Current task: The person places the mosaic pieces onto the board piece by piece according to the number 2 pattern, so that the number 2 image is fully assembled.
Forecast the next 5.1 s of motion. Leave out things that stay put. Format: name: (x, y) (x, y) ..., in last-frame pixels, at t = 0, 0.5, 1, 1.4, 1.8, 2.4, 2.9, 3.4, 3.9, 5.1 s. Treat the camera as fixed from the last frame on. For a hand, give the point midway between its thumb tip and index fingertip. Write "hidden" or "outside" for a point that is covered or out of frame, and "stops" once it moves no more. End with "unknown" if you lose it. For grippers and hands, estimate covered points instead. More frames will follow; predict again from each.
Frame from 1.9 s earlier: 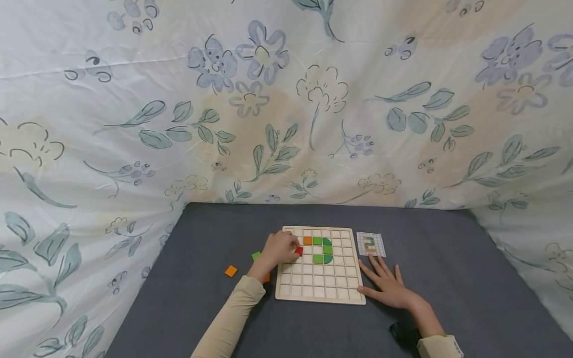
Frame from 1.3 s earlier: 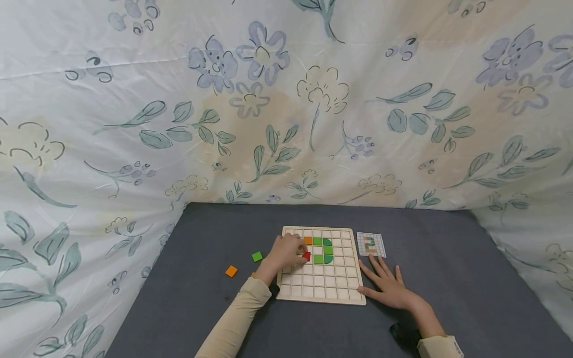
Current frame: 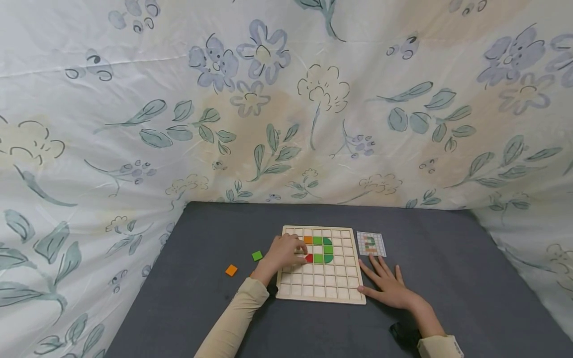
green square tile: (257, 256) (257, 256) (257, 256) (257, 256) (257, 256) (257, 255) (257, 255) (264, 255) (275, 257) (301, 267)
left hand: (310, 260) (299, 255) (286, 254) (275, 254) (265, 256) (259, 257) (257, 259) (263, 259) (275, 259) (302, 269)

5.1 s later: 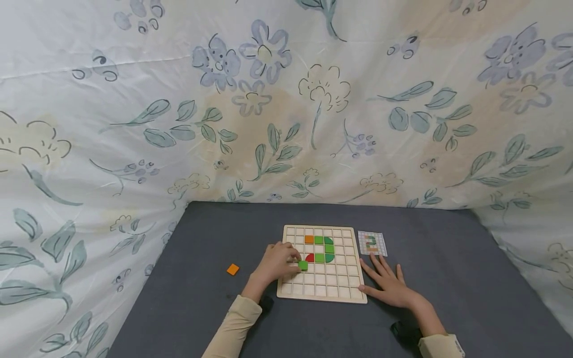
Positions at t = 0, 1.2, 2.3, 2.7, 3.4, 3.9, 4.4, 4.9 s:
left hand: (304, 268) (311, 266) (285, 263) (276, 264) (255, 265) (242, 267) (234, 270) (236, 270)

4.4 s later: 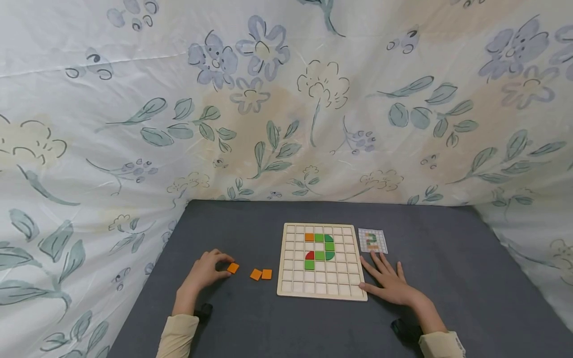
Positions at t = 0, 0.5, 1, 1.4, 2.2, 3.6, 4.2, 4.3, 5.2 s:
orange square tile: (233, 267) (235, 267) (246, 264) (257, 262) (281, 266) (310, 275) stops
left hand: (233, 269) (235, 269) (245, 267) (256, 265) (281, 268) (311, 278) (310, 277) (310, 277) (285, 270)

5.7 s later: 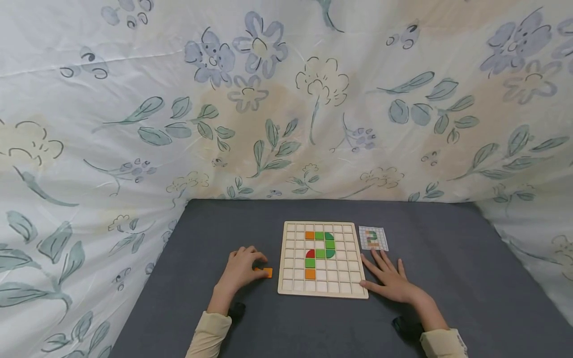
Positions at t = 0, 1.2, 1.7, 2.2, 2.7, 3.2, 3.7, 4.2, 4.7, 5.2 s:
orange square tile: hidden (256, 273) (263, 267) (275, 267) (288, 266) (300, 268) (313, 271) (321, 274) stops
left hand: (270, 270) (256, 276) (264, 270) (276, 269) (289, 270) (302, 271) (314, 275) (322, 277) stops

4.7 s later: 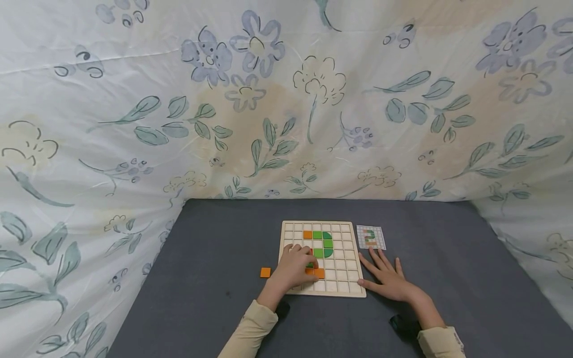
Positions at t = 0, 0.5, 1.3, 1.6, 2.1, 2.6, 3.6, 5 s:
orange square tile: (265, 272) (265, 272) (265, 272) (265, 272) (265, 272) (265, 273) (272, 268) (308, 268)
left hand: (320, 276) (319, 276) (297, 272) (284, 271) (273, 273) (267, 274) (272, 271) (308, 271)

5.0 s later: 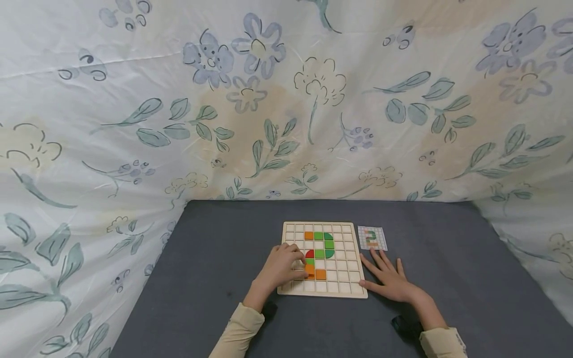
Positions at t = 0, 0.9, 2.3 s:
orange square tile: (310, 268) (328, 273) (332, 277)
left hand: (310, 272) (328, 276) (328, 275)

